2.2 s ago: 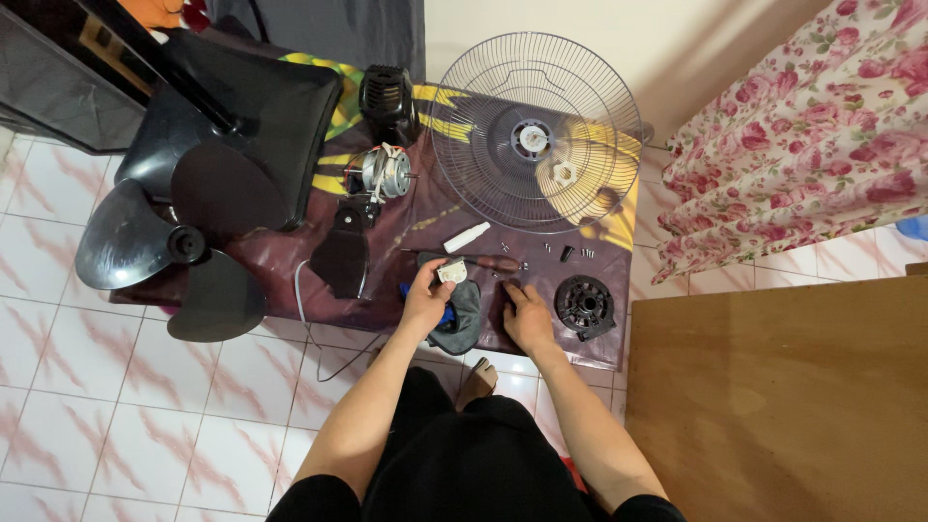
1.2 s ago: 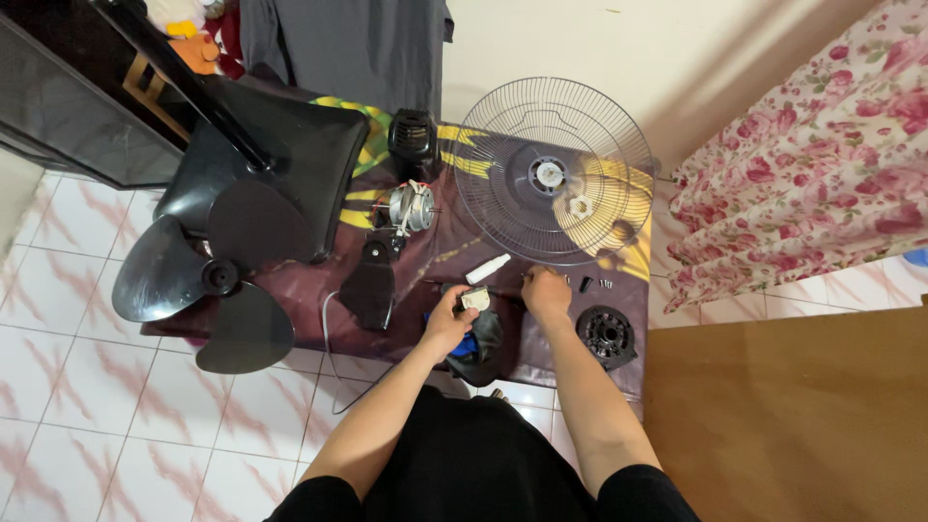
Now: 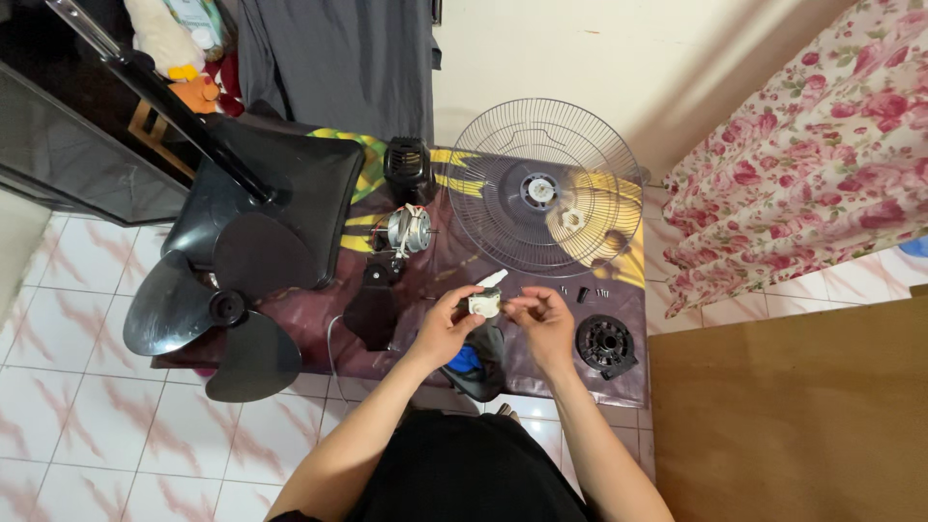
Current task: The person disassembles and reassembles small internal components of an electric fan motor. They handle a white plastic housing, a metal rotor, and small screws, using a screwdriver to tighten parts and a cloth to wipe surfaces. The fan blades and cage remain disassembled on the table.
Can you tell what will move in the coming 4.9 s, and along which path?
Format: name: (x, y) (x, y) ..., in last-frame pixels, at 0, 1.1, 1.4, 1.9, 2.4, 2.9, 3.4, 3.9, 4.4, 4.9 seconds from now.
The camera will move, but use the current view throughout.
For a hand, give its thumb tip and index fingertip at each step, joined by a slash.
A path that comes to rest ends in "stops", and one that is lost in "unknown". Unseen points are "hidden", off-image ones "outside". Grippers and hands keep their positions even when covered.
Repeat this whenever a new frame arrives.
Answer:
white plastic gear housing: (484, 303) (478, 314) (474, 316) (472, 310) (457, 307) (454, 306) (438, 296) (442, 282) (430, 266) (423, 276)
brown-handled screwdriver: (495, 304) (495, 304) (495, 304) (495, 304) (495, 304) (495, 304) (495, 304) (496, 306) (499, 294) (543, 285)
small metal screw: (506, 302) (491, 304) (487, 307) (491, 299) (475, 298) (470, 296) hidden hidden hidden hidden
left hand: (482, 319)/(483, 290) (475, 330)/(478, 298) (467, 329)/(474, 300) (471, 332)/(471, 296) (465, 322)/(458, 296) (459, 321)/(453, 295) (442, 305)/(437, 282) (442, 294)/(440, 274) (426, 271)/(428, 257) (428, 287)/(418, 262)
right hand: (515, 307)/(524, 293) (502, 304)/(502, 304) (498, 305)/(499, 305) (497, 304)/(493, 300) (479, 307)/(482, 300) (475, 302)/(478, 298) (505, 299)/(502, 290) (513, 308)/(508, 298) (517, 304)/(523, 281) (586, 289)/(614, 270)

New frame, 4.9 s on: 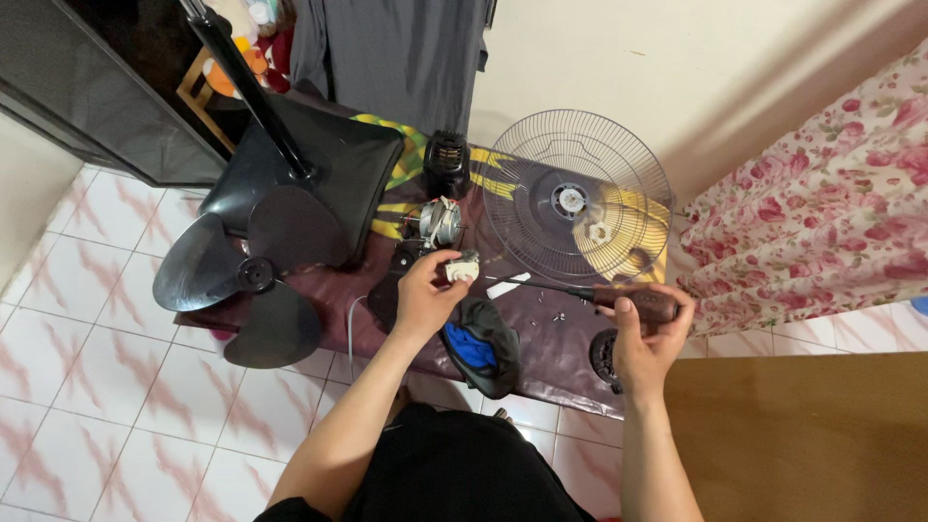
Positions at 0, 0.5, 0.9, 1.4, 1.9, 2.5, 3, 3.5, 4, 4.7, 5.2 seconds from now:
brown-handled screwdriver: (583, 293) (579, 294) (579, 294) (581, 294) (577, 291) (569, 280) (565, 272) (562, 271) (563, 276) (560, 273) (563, 268)
right hand: (626, 302)/(655, 287) (618, 307)/(648, 295) (619, 307)/(652, 296) (619, 302)/(655, 294) (607, 308)/(659, 289) (629, 298)/(663, 293) (636, 296)/(655, 291) (633, 288)/(650, 291) (632, 285)/(652, 288) (635, 276)/(645, 284) (641, 286)/(648, 283)

